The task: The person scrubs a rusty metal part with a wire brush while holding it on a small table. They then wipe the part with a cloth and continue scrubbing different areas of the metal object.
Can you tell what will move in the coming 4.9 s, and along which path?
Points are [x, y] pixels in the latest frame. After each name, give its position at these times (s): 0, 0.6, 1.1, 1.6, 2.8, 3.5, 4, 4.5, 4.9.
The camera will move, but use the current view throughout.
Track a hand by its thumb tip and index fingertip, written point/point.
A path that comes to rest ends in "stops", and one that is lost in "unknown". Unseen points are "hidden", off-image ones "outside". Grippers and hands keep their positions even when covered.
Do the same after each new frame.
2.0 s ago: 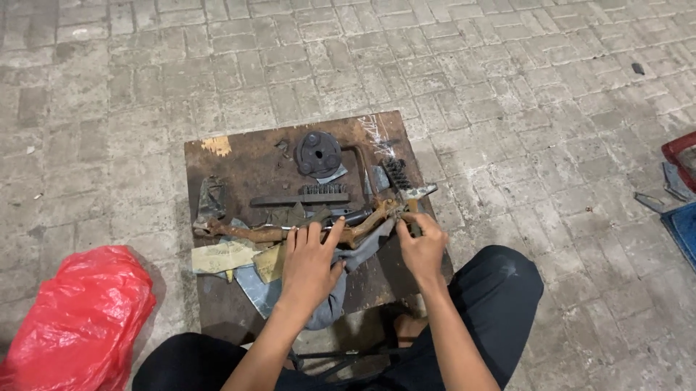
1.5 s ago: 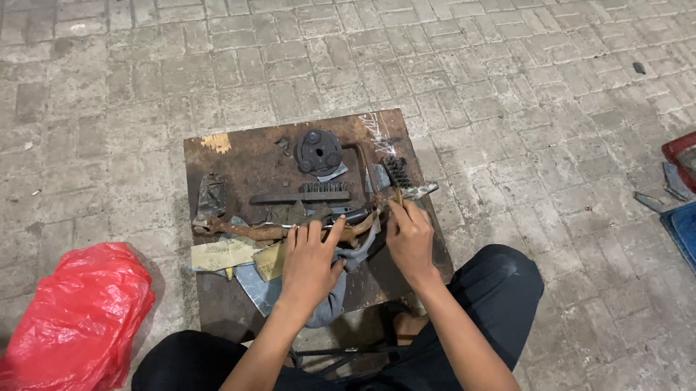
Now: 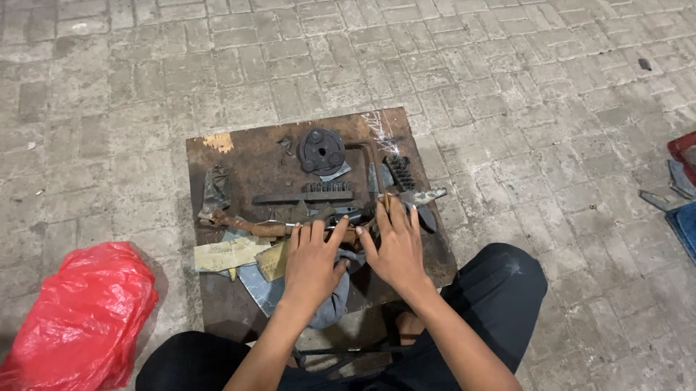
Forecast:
small thin wire brush: [386, 203] [380, 222] [378, 194] [377, 193] [377, 211] [383, 210] [384, 228] [378, 230] [368, 235]
right hand: [358, 228]/[379, 203] [356, 252]/[371, 224] [346, 219]/[372, 196] [346, 209]/[372, 195] [371, 235]/[369, 206] [366, 234]/[376, 204] [361, 259]/[374, 228] [358, 265]/[371, 231] [351, 267]/[359, 231]

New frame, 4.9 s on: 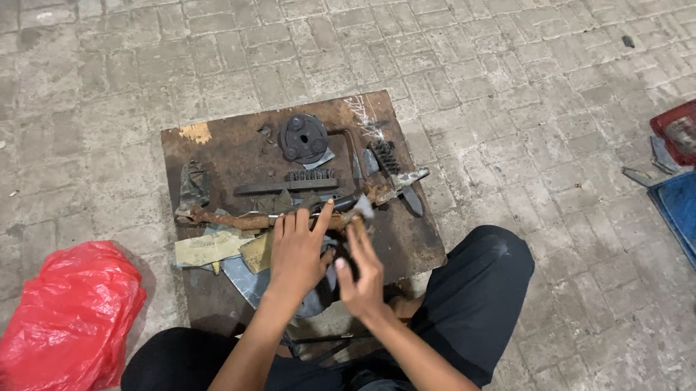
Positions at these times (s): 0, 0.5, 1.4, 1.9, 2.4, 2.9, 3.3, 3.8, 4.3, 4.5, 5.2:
small thin wire brush: [356, 223] [346, 228] [366, 220] [390, 217] [396, 203] [369, 230] [368, 230] [353, 238] [365, 238] [364, 232] [372, 234]
grey cloth rag: [323, 276] [321, 278] [326, 273] [327, 274] [327, 274] [327, 274] [306, 262] [304, 267] stops
left hand: [329, 253]/[327, 202] [326, 255]/[328, 200] [329, 251]/[328, 200] [331, 252]/[329, 201] [332, 253]/[331, 202] [334, 253]/[332, 204] [344, 261]/[342, 243] [340, 274]/[340, 249] [340, 280]/[339, 250] [343, 286]/[341, 248] [349, 294]/[341, 251]
right hand: [339, 256]/[346, 220] [327, 271]/[332, 227] [358, 234]/[355, 218] [395, 226]/[384, 214] [400, 208]/[390, 194] [374, 236]/[364, 230] [379, 239]/[367, 222] [361, 248]/[353, 241] [380, 248]/[369, 241] [372, 239]/[367, 232] [375, 243]/[375, 237]

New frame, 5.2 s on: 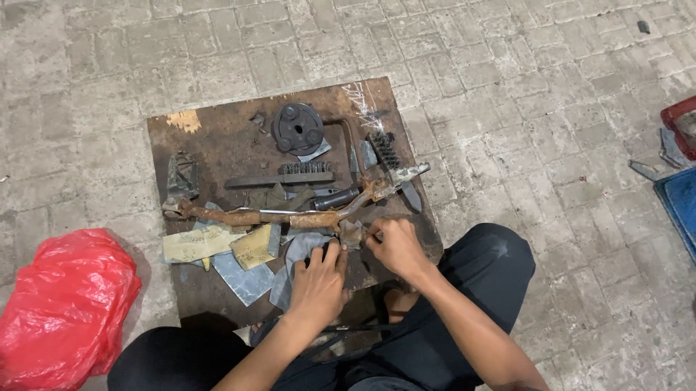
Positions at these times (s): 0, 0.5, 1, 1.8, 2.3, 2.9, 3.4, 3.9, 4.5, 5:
small thin wire brush: [370, 234] [359, 232] [391, 187] [396, 191] [395, 181] [388, 190] [381, 176] [385, 173] [383, 169] [387, 177]
grey cloth rag: [302, 266] [301, 266] [307, 264] [316, 275] stops
left hand: [345, 293]/[338, 249] [342, 292]/[336, 251] [346, 266]/[342, 249] [319, 232]/[317, 210] [316, 231]/[315, 211] [325, 232]/[317, 213] stops
right hand: [373, 243]/[373, 236] [360, 242]/[365, 232] [391, 203]/[394, 204] [403, 196]/[398, 192] [406, 191]/[400, 183] [385, 205]/[389, 190] [391, 196]/[390, 181] [389, 194]/[388, 179] [386, 189]/[386, 175] [388, 198]/[388, 184]

